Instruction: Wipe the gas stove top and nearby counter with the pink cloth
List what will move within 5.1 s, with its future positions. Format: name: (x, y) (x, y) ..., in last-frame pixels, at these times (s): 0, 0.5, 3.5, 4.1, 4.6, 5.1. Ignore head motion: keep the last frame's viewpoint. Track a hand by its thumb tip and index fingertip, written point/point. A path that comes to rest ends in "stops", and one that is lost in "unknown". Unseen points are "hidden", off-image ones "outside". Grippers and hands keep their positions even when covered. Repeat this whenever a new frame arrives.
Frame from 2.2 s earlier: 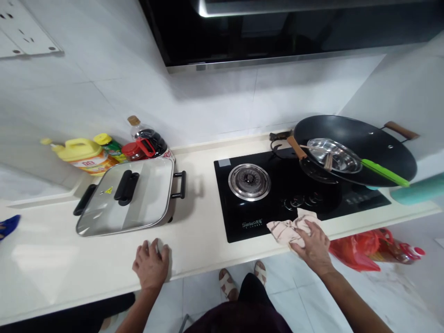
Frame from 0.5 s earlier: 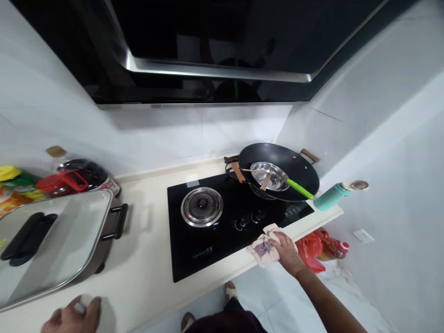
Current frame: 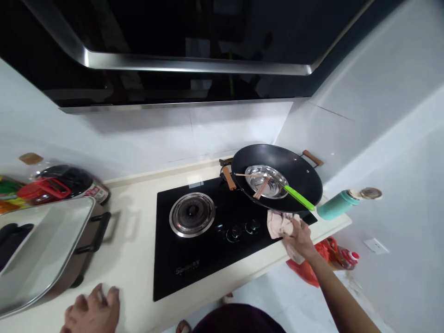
pink cloth: (285, 229) (259, 223) (267, 227) (246, 219) (233, 221) (226, 225)
right hand: (285, 235)/(287, 223) (257, 218)/(254, 212) (265, 224)/(259, 217) (244, 226)/(237, 226) (234, 224)/(226, 216) (228, 232)/(222, 225)

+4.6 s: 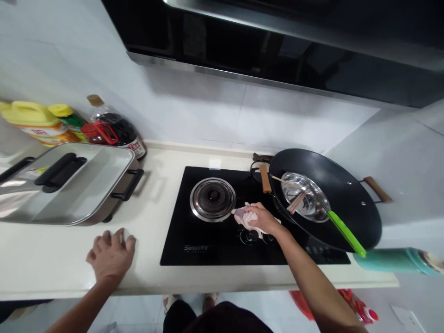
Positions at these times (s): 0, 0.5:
right hand: (251, 223)/(244, 211) (243, 229)/(238, 218)

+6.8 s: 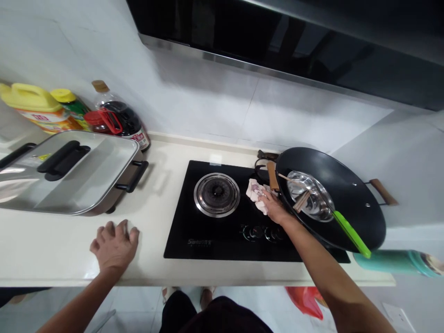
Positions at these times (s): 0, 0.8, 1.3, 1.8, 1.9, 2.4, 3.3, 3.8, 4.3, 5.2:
pink cloth: (259, 195) (288, 229) (251, 258) (201, 239) (229, 225) (236, 225) (266, 215) (263, 215) (259, 199) (220, 167)
right hand: (268, 213)/(257, 200) (293, 246)/(284, 230) (249, 291)/(245, 265) (204, 249)/(206, 236) (231, 236)/(231, 223) (249, 239)/(236, 221) (266, 225)/(270, 224) (258, 210)/(273, 203) (255, 197)/(260, 188) (215, 170)/(215, 164)

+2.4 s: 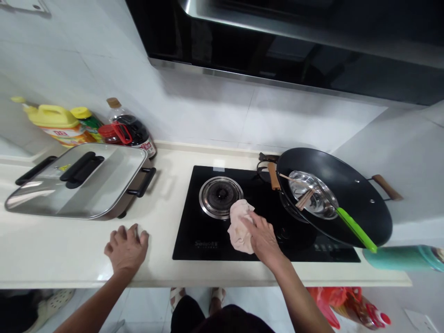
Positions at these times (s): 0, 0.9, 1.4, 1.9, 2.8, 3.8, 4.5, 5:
pink cloth: (241, 225) (270, 215) (267, 215) (263, 200) (223, 170) (200, 234) (234, 227) (242, 191)
right hand: (254, 238)/(240, 221) (271, 225)/(274, 224) (262, 211)/(277, 203) (259, 198)/(263, 189) (218, 174)/(218, 168) (193, 253)/(191, 229) (226, 224)/(227, 215) (236, 187)/(236, 181)

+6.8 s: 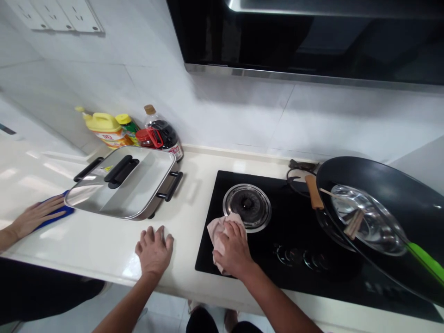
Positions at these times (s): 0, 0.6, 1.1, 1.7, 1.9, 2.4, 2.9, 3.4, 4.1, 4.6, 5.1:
pink cloth: (224, 239) (260, 246) (219, 270) (276, 226) (264, 230) (266, 279) (335, 294) (238, 289) (182, 257) (192, 251) (216, 242)
left hand: (166, 236)/(161, 229) (167, 236)/(161, 229) (168, 234)/(162, 227) (168, 234)/(164, 226) (169, 235)/(165, 226) (171, 234)/(166, 226) (172, 236)/(166, 225) (172, 236)/(167, 227) (147, 251)/(154, 241) (200, 279)/(204, 248) (216, 257)/(218, 243)
right hand: (215, 253)/(218, 235) (244, 245)/(251, 233) (206, 283)/(206, 272) (277, 213)/(281, 208) (253, 224)/(267, 218) (262, 270)/(265, 260) (336, 285)/(353, 285) (239, 279)/(252, 274) (214, 266)/(212, 267) (256, 261)/(258, 252) (257, 260)/(258, 251)

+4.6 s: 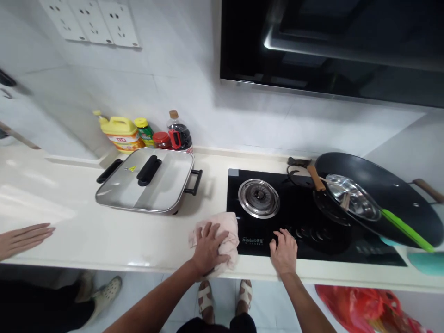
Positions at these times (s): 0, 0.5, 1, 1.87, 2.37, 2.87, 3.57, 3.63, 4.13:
pink cloth: (217, 239) (239, 227) (234, 211) (226, 191) (223, 171) (216, 193) (177, 250) (167, 253) (113, 258)
left hand: (228, 261)/(227, 235) (242, 239)/(241, 228) unknown

